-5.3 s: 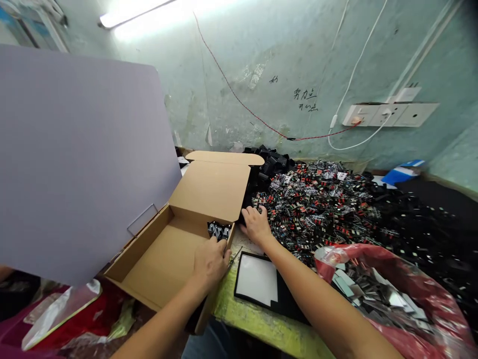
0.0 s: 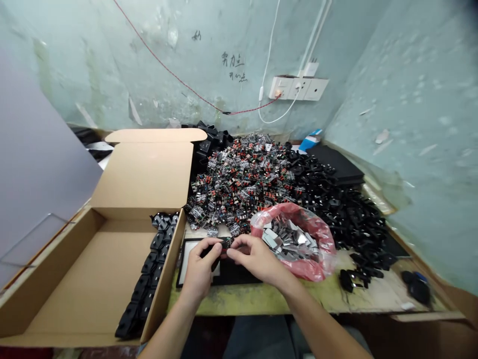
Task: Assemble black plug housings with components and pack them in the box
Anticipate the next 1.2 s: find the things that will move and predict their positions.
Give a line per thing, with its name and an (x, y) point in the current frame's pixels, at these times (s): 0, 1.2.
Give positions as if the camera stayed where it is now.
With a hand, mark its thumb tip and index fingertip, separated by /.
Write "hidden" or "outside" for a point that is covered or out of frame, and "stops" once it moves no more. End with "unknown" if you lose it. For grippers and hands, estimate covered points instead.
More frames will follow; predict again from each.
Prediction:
black plug housing: (217, 248) (243, 253)
small circuit board component: (227, 242) (247, 249)
left hand: (223, 245)/(223, 244) (238, 252)/(242, 258)
right hand: (226, 254)/(232, 252) (250, 252)/(246, 246)

